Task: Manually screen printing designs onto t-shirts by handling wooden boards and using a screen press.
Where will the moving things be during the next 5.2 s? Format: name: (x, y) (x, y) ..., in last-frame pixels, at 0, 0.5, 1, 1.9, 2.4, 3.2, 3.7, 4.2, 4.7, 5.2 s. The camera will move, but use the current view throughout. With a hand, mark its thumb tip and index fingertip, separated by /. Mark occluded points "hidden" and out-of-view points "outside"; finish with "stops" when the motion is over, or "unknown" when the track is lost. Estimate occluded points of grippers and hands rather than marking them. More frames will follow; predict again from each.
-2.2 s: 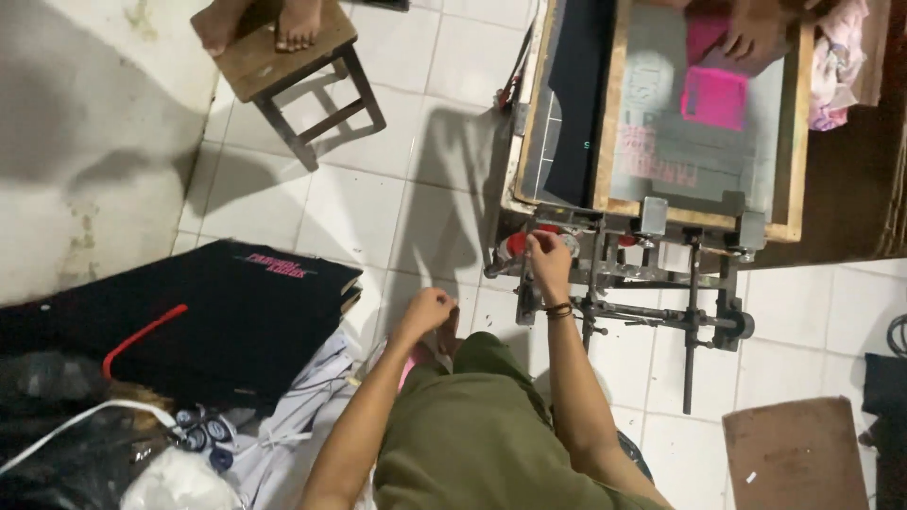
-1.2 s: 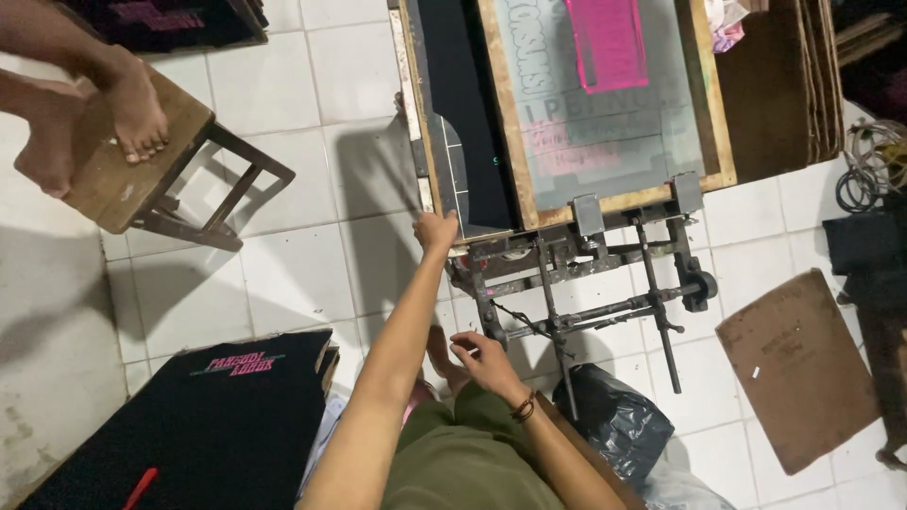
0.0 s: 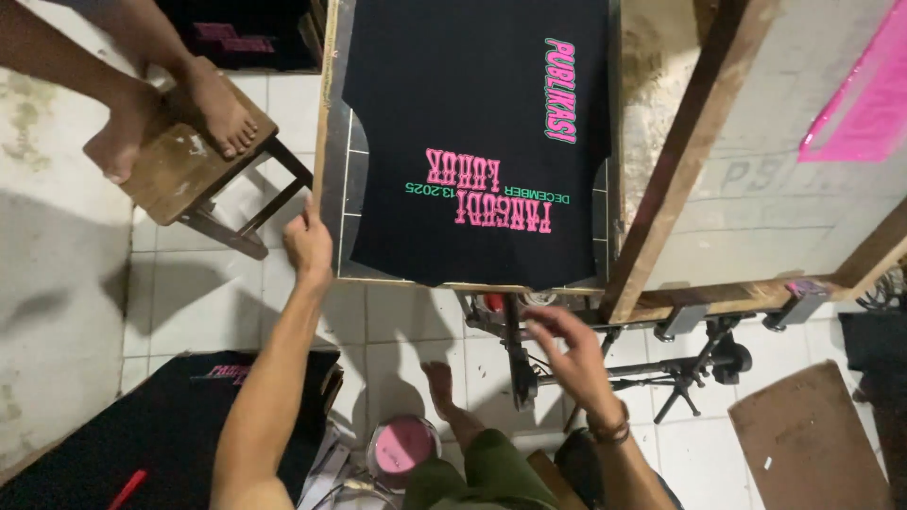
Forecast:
gridded wooden printing board: (475, 120) outside outside outside outside outside hidden outside outside outside
left hand: (308, 196)/(321, 233) outside outside outside outside outside outside outside outside outside
right hand: (531, 327)/(526, 310) (483, 293)/(486, 281) (535, 444)/(541, 446) (486, 448)/(497, 475) (486, 452)/(488, 463) (483, 434)/(482, 411) (476, 453)/(471, 438) (609, 324)/(569, 305) (656, 452)/(622, 394) unknown

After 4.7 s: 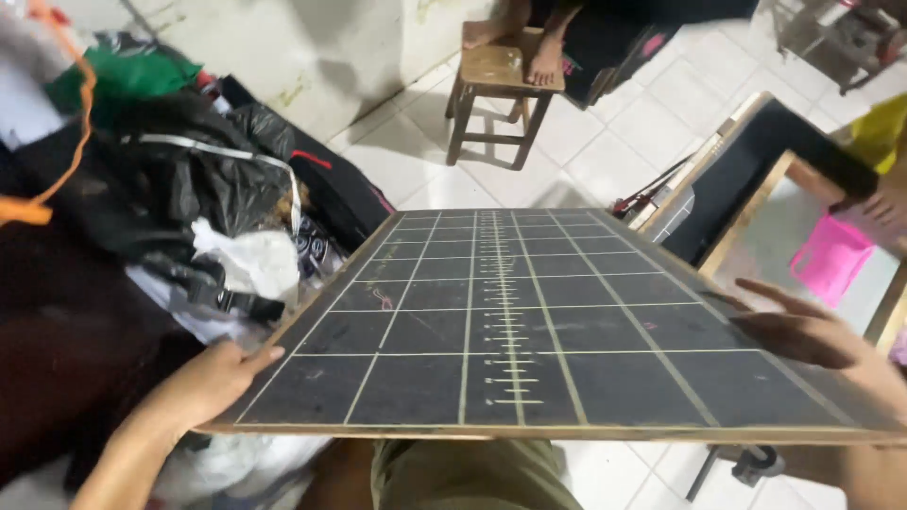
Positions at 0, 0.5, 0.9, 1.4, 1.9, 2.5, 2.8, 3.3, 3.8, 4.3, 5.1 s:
gridded wooden printing board: (507, 290) (474, 499) outside outside outside outside outside (366, 486) hidden hidden hidden
left hand: (284, 349)/(275, 384) outside outside outside outside outside outside (403, 294)/(396, 300) (521, 278)/(513, 278) (452, 287)/(447, 294) (517, 243)/(508, 249)

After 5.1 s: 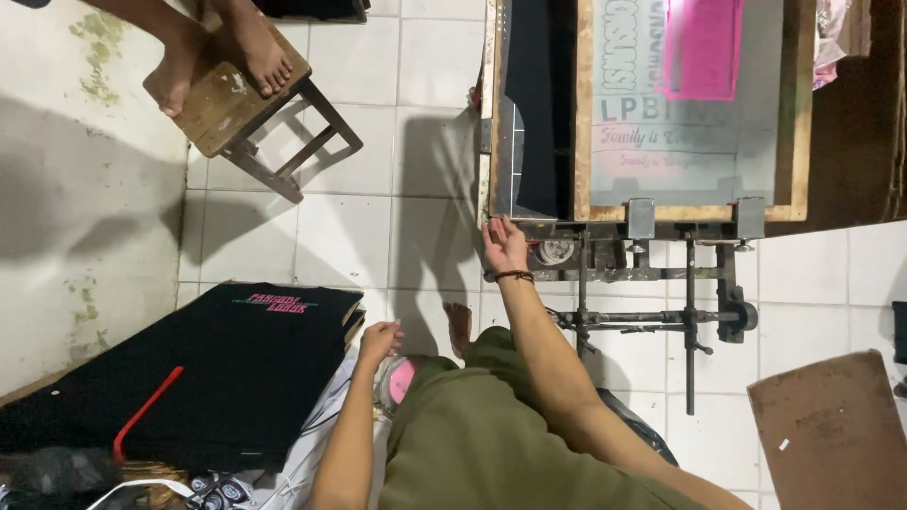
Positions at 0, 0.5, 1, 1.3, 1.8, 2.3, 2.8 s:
gridded wooden printing board: (595, 85) (597, 75) (573, 48) (507, 56) (420, 85) (235, 198) (227, 240)
left hand: (401, 322)/(400, 326) (504, 148)/(486, 162) (428, 54)/(421, 76) (341, 75)/(335, 100) (233, 110)/(237, 141) outside outside
right hand: (505, 215)/(502, 218) (503, 199)/(506, 204) (534, 179)/(537, 160) (553, 107)/(588, 86) (569, 131)/(579, 160) (492, 251)/(493, 253) (523, 321)/(524, 320)

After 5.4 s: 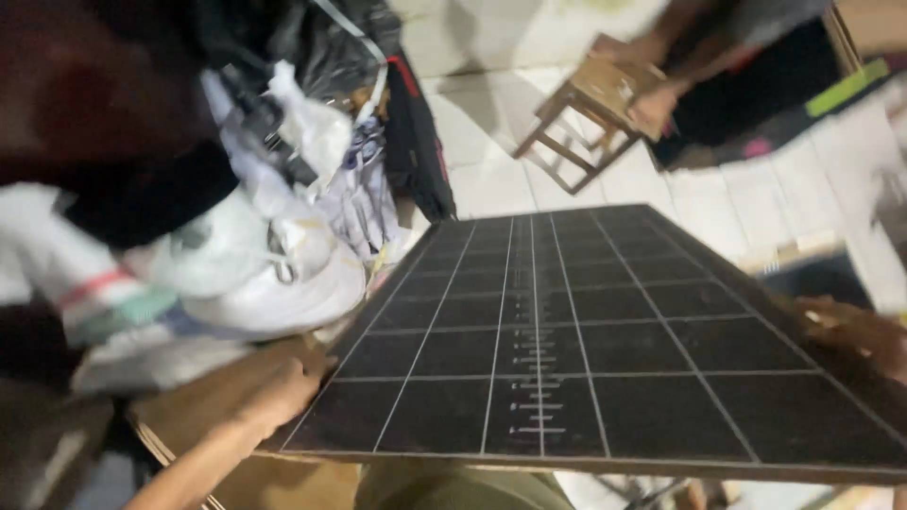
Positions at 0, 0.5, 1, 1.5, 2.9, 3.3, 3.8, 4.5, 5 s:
gridded wooden printing board: (536, 319) (439, 388) (360, 429) (327, 472) (225, 358) (225, 358) hidden hidden hidden
gridded wooden printing board: (787, 336) (787, 336) (787, 336) (787, 336) (787, 336) (787, 336) (787, 336) (821, 339) (828, 340)
left hand: (339, 359)/(315, 400) outside outside outside (247, 365)/(252, 373) (331, 283)/(330, 292) (471, 253)/(464, 255) (681, 276)/(673, 269) (758, 260)/(737, 268)

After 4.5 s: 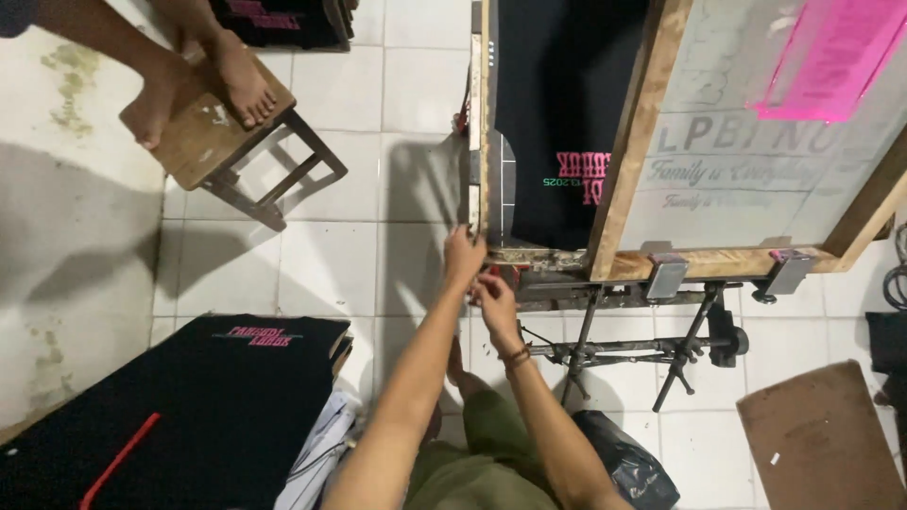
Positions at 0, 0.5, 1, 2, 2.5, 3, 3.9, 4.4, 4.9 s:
gridded wooden printing board: (581, 106) (581, 86) (393, 55) outside (170, 470) (187, 474) outside outside (460, 492)
left hand: (479, 235)/(467, 232) (477, 138)/(480, 158) outside outside outside outside outside outside outside
right hand: (474, 285)/(477, 279) (487, 303)/(484, 302) (562, 237)/(561, 220) (504, 436)/(519, 457) (492, 335)/(499, 357) (495, 347)/(503, 366) (501, 360)/(536, 397) (571, 346)/(563, 336) (441, 275)/(434, 281)

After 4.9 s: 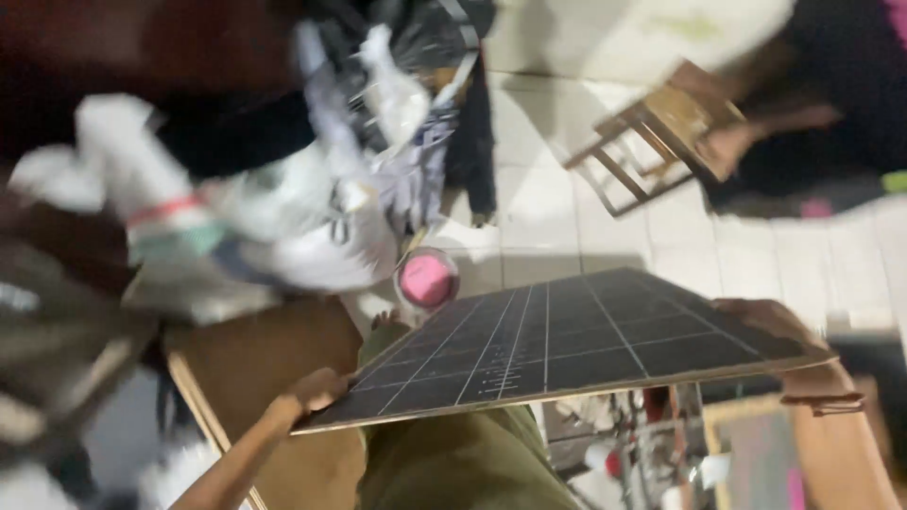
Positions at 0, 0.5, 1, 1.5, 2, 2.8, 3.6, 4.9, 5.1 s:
gridded wooden printing board: (531, 340) (455, 435) (399, 456) (361, 394) (309, 403) (344, 315) hidden hidden hidden
left hand: (351, 382)/(347, 397) outside outside (430, 507)/(439, 508) outside/(383, 504) (416, 258)/(401, 262) (541, 238)/(527, 238) (717, 328)/(703, 315) (719, 350)/(712, 315)
right hand: (742, 311)/(716, 305) (540, 283)/(516, 292) (371, 298)/(356, 298) (403, 324)/(404, 327) (473, 292)/(472, 297) (626, 365)/(610, 369) (722, 343)/(715, 346) (539, 442)/(541, 439) (636, 419)/(625, 420)

